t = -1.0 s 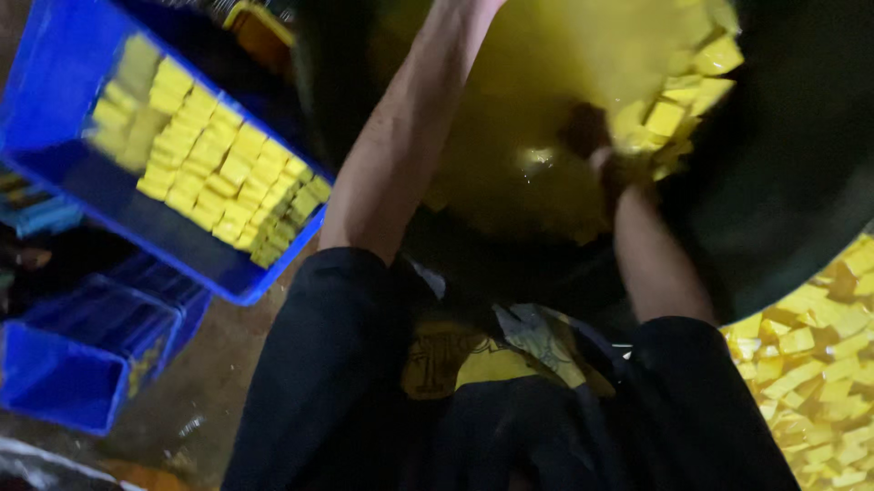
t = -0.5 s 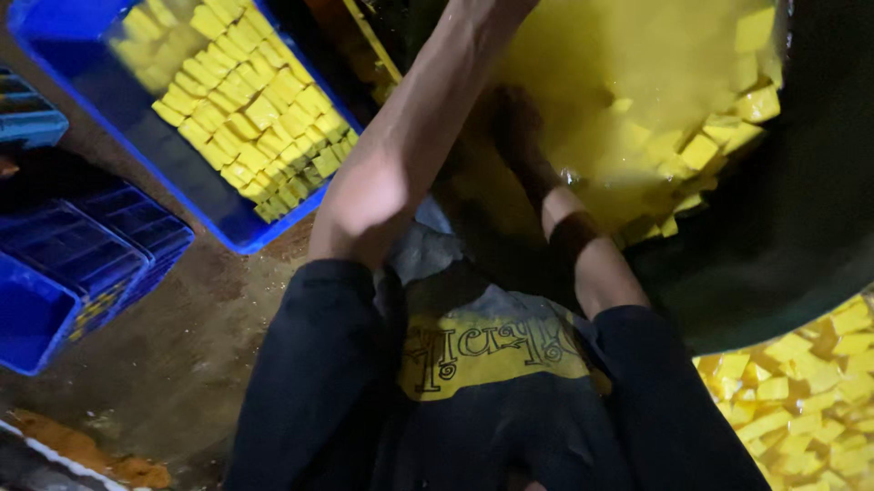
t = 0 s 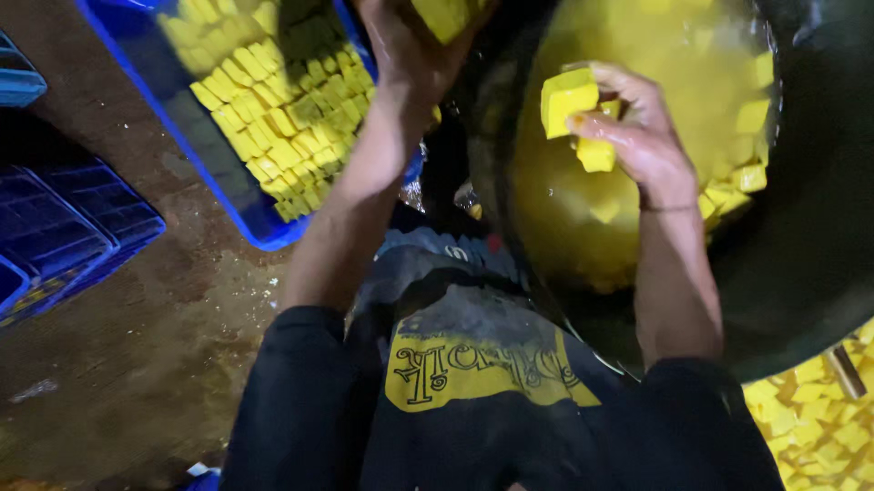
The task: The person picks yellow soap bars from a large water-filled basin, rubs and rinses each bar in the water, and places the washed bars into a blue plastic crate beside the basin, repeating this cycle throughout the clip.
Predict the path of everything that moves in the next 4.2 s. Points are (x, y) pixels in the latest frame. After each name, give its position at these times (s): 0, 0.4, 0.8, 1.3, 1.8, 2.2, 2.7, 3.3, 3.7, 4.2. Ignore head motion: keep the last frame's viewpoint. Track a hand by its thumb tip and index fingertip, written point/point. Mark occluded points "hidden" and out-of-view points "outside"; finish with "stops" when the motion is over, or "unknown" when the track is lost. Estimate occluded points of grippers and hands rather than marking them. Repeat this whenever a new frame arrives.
bunch of yellow soap bars: (576, 115) (427, 78) (286, 60) hidden hidden hidden hidden hidden hidden hidden
stack of yellow soap bars: (445, 16) (410, 51) (283, 67) hidden hidden hidden hidden hidden hidden hidden
left hand: outside (382, 32)/(409, 4) (247, 24)/(294, 15) (280, 85)/(260, 65) (283, 66)/(250, 47) (566, 168)/(585, 140) (508, 211)/(508, 192) (630, 126)/(626, 122) (637, 120)/(634, 121) (666, 76)/(672, 75)
right hand: (570, 121)/(571, 97) (399, 68)/(401, 33) (249, 53)/(242, 43) (182, 42)/(218, 29) (294, 90)/(294, 61) (600, 203)/(613, 185) (558, 206)/(562, 204) (662, 80)/(663, 73) (660, 32)/(681, 14) (687, 134)/(694, 98)

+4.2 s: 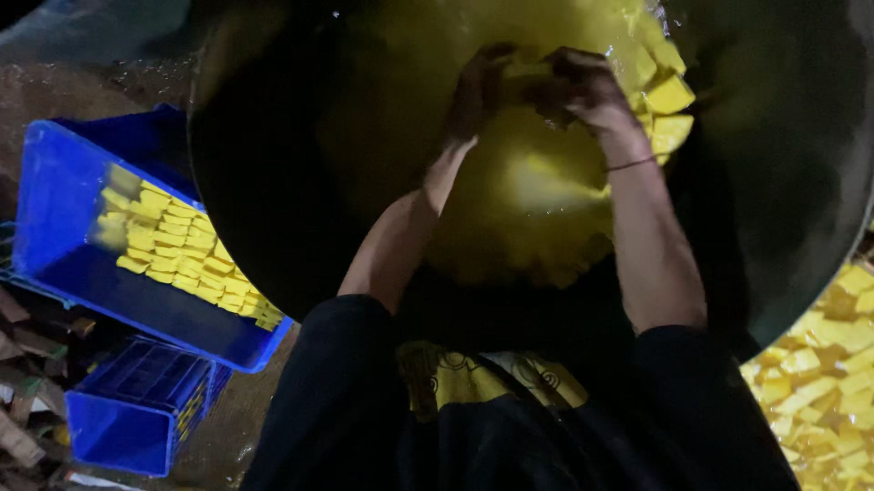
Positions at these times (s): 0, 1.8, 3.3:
right hand: (564, 104)/(549, 61) (423, 170)/(416, 164) unknown

